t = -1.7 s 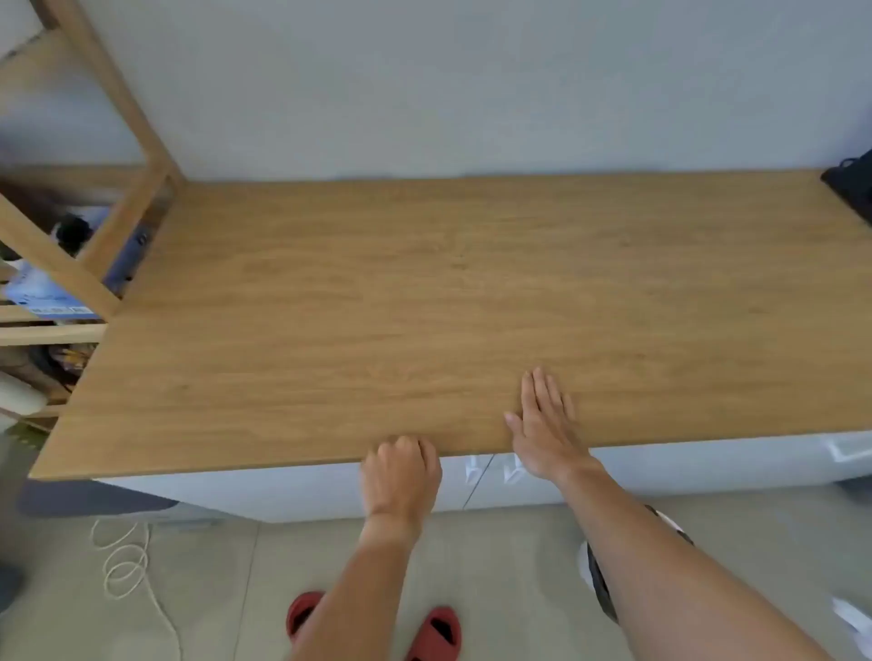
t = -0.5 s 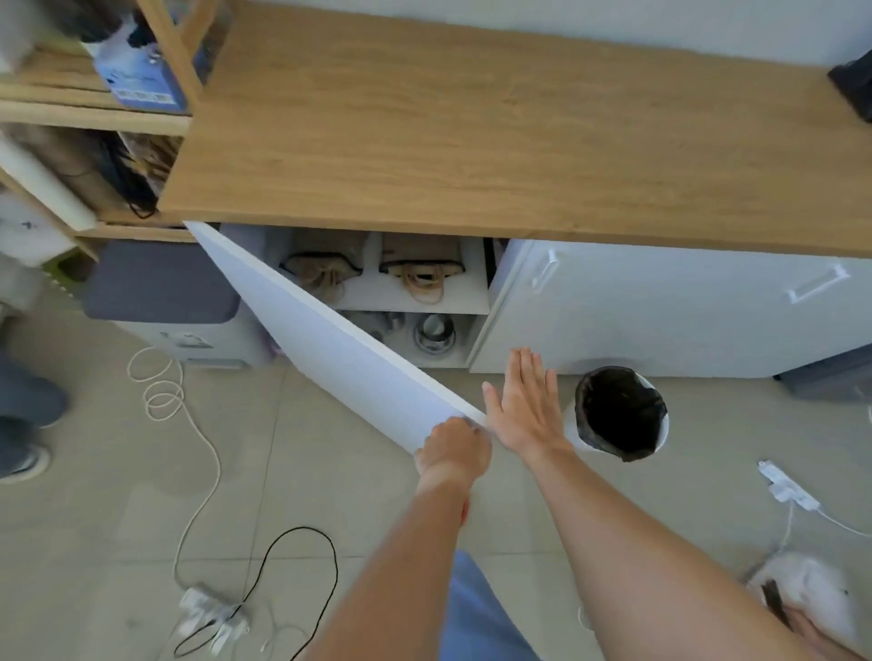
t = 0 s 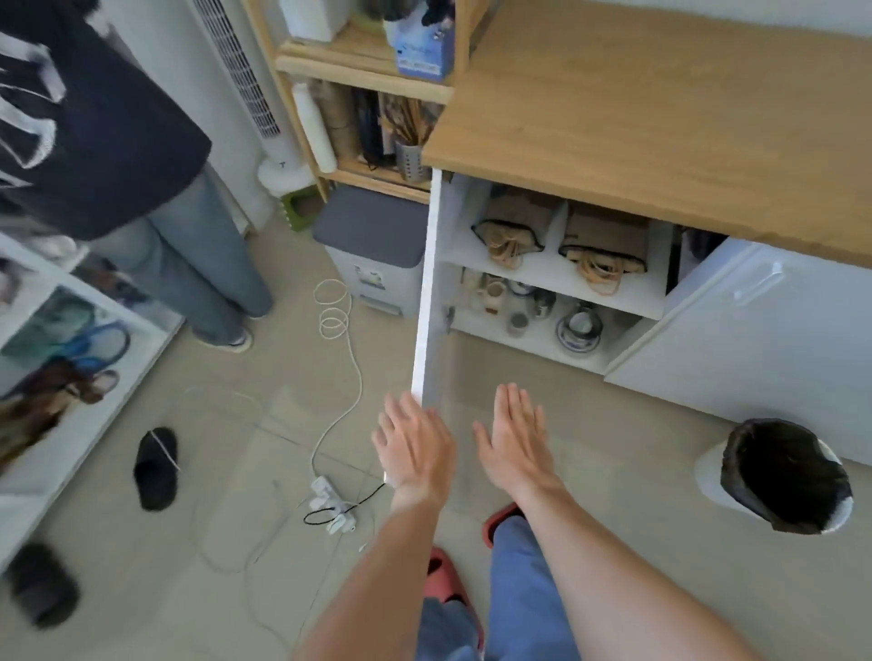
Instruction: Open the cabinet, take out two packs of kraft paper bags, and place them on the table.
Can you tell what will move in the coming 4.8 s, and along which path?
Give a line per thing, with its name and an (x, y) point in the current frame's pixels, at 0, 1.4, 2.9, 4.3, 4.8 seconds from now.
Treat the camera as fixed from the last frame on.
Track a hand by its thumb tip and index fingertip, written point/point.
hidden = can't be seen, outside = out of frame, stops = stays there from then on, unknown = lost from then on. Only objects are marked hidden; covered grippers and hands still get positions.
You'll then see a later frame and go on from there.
white cabinet door: (428, 307) (357, 326) stops
striped plastic pack of paper bags: (515, 218) (508, 210) (506, 255) (570, 89) (568, 93)
left hand: (430, 415)/(416, 413) (484, 215)/(481, 214) (479, 279)/(460, 248) (530, 93)/(501, 89) (523, 237)/(510, 239)
right hand: (480, 418)/(508, 381) (523, 209)/(550, 200) (507, 284)/(545, 251) (591, 105)/(628, 88) (587, 281)/(599, 280)

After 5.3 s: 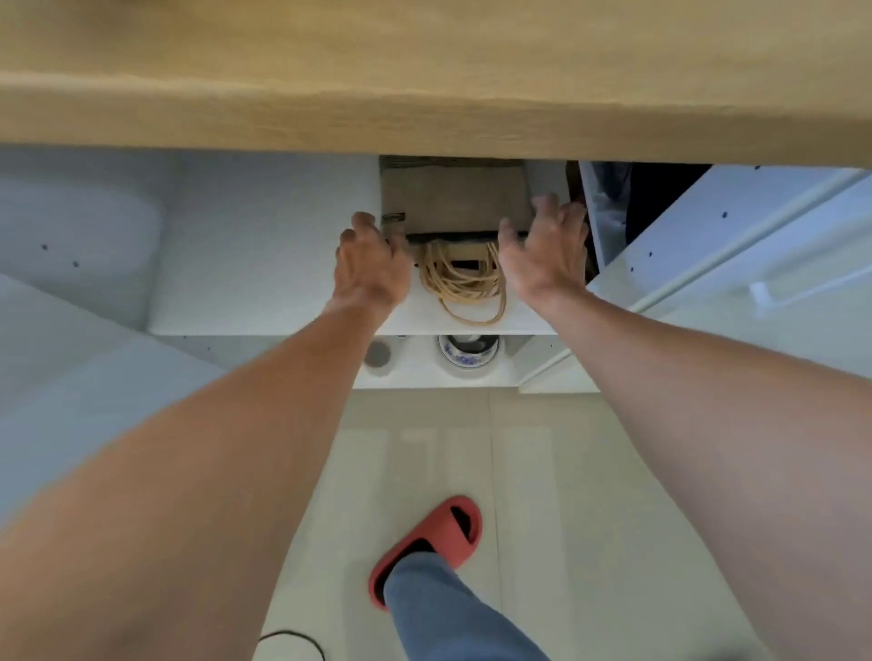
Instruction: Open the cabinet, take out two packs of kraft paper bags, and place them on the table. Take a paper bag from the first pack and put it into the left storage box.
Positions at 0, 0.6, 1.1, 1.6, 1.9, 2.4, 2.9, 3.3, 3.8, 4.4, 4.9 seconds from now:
striped plastic pack of paper bags: (95, 7) (95, 7) (95, 7) (95, 7) (95, 7) (95, 7) (95, 7) outside outside outside outside
striped plastic pack of paper bags: (454, 199) (447, 288) outside hidden outside outside outside stops
left hand: (393, 228)/(373, 223) (382, 312)/(366, 313) unknown
right hand: (502, 219)/(533, 201) (461, 318)/(527, 292) unknown

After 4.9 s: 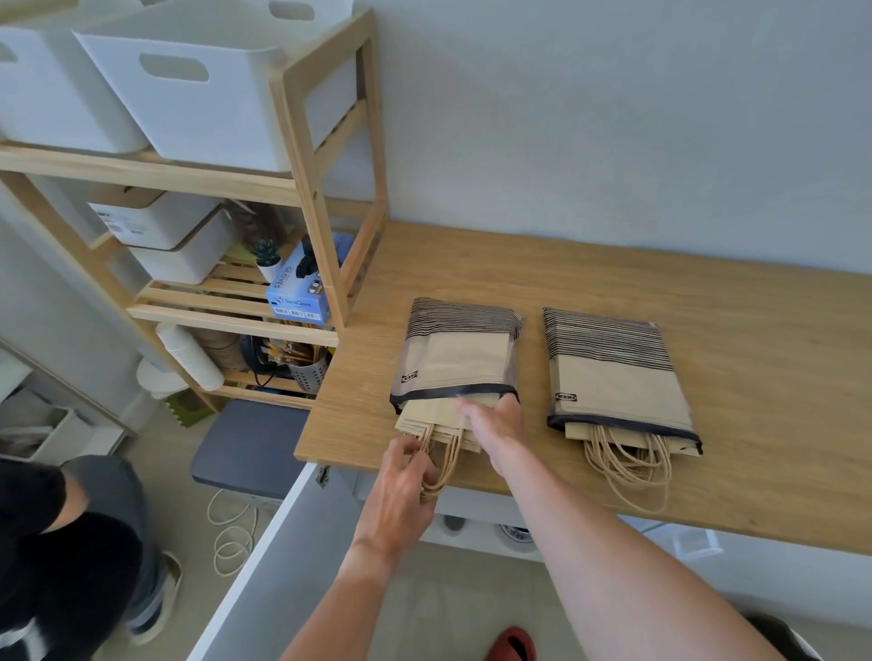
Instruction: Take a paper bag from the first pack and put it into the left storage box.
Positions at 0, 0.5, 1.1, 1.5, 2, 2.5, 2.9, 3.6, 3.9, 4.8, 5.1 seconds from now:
stack of small kraft paper bags: (443, 406) (433, 443) (451, 482) (528, 501) (577, 442) (546, 442) (527, 449) (518, 448) (514, 450) (521, 448) (523, 448)
left hand: (427, 493)/(430, 483) (430, 520)/(424, 498) (424, 502)/(401, 481) (497, 519)/(482, 481) (568, 466)/(566, 463) (543, 445)/(540, 440) (504, 440)/(525, 410) (492, 454)/(508, 414) (539, 461)/(499, 419) (505, 454)/(519, 415) (547, 465)/(519, 420)
right hand: (460, 399)/(488, 399) (444, 452)/(461, 447) (469, 517)/(465, 499) (537, 554)/(516, 551) (565, 472)/(558, 471) (545, 405)/(530, 428) (532, 404)/(521, 419) (543, 401)/(531, 422) (544, 400)/(534, 421) (553, 413)/(534, 431) (551, 409)/(536, 427)

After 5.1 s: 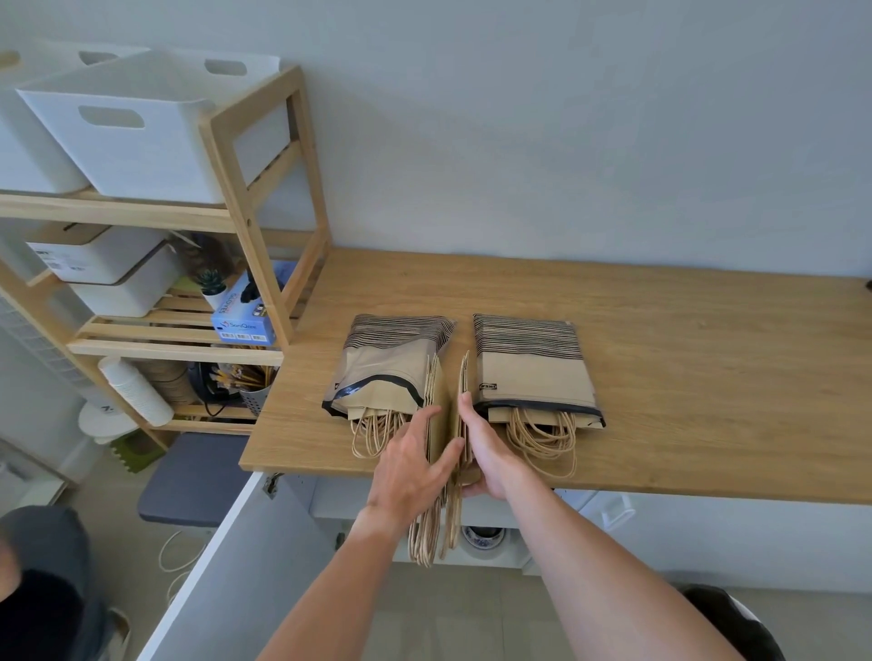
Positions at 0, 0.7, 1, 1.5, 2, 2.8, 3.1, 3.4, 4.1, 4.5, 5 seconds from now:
stack of small kraft paper bags: (446, 429) (451, 434) (468, 430) (449, 436) (450, 418) (456, 416) (479, 371) (426, 143) outside outside (0, 80)
left hand: (459, 436)/(438, 403) (460, 448)/(448, 420) (462, 476)/(455, 435) (384, 361)/(394, 398) (414, 423)/(412, 391) (426, 401)/(422, 376) (454, 360)/(441, 333) (390, 163)/(384, 133) outside outside outside
right hand: (464, 390)/(461, 414) (470, 440)/(452, 442) (450, 449)/(500, 399) (467, 442)/(451, 438) (447, 426)/(460, 404) (460, 416)/(461, 388) (487, 364)/(470, 333) (433, 151)/(435, 145) (42, 9)/(21, 14) (44, 81)/(37, 78) (47, 147)/(41, 109)

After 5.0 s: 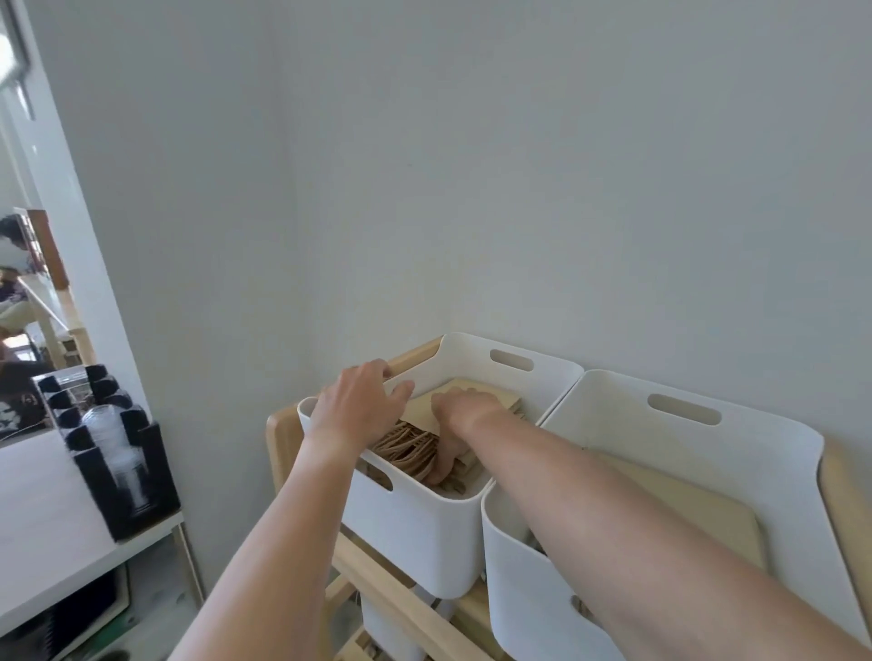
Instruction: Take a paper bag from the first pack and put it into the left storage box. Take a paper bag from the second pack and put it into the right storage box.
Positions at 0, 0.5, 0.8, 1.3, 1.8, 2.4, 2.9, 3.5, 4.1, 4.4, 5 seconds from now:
stack of small kraft paper bags: (436, 416) (476, 439) (476, 439) hidden hidden hidden hidden hidden hidden hidden hidden
left hand: (406, 378)/(391, 371) (436, 396)/(428, 397) (643, 478)/(612, 467) unknown
right hand: (437, 486)/(442, 417) (494, 391)/(513, 356) (717, 478)/(724, 421) unknown

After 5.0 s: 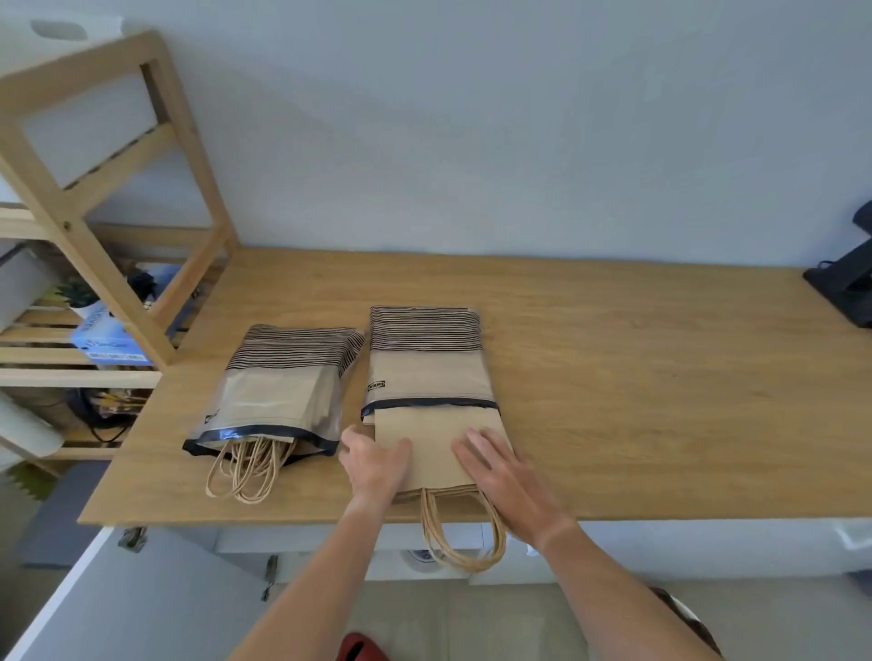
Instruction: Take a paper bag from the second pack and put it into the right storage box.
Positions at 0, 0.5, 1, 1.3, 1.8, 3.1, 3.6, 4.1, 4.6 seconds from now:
stack of large kraft paper bags: (433, 443) (450, 487) (498, 460) (530, 451) (531, 432) (547, 455) (551, 448) (529, 449) (563, 424)
left hand: (407, 438)/(361, 426) (425, 494)/(396, 491) (467, 467)/(472, 438) (544, 468)/(526, 434) (567, 461)/(569, 413) (533, 430)/(552, 395) (570, 429)/(536, 391) (511, 442)/(504, 394) (499, 392)/(520, 403)
right hand: (500, 484)/(461, 439) (525, 556)/(495, 494) (554, 569)/(520, 514) (558, 396)/(531, 418) (519, 378)/(522, 374) (576, 377)/(536, 401) (607, 383)/(578, 411) (574, 470)/(550, 453) (626, 427)/(630, 427)

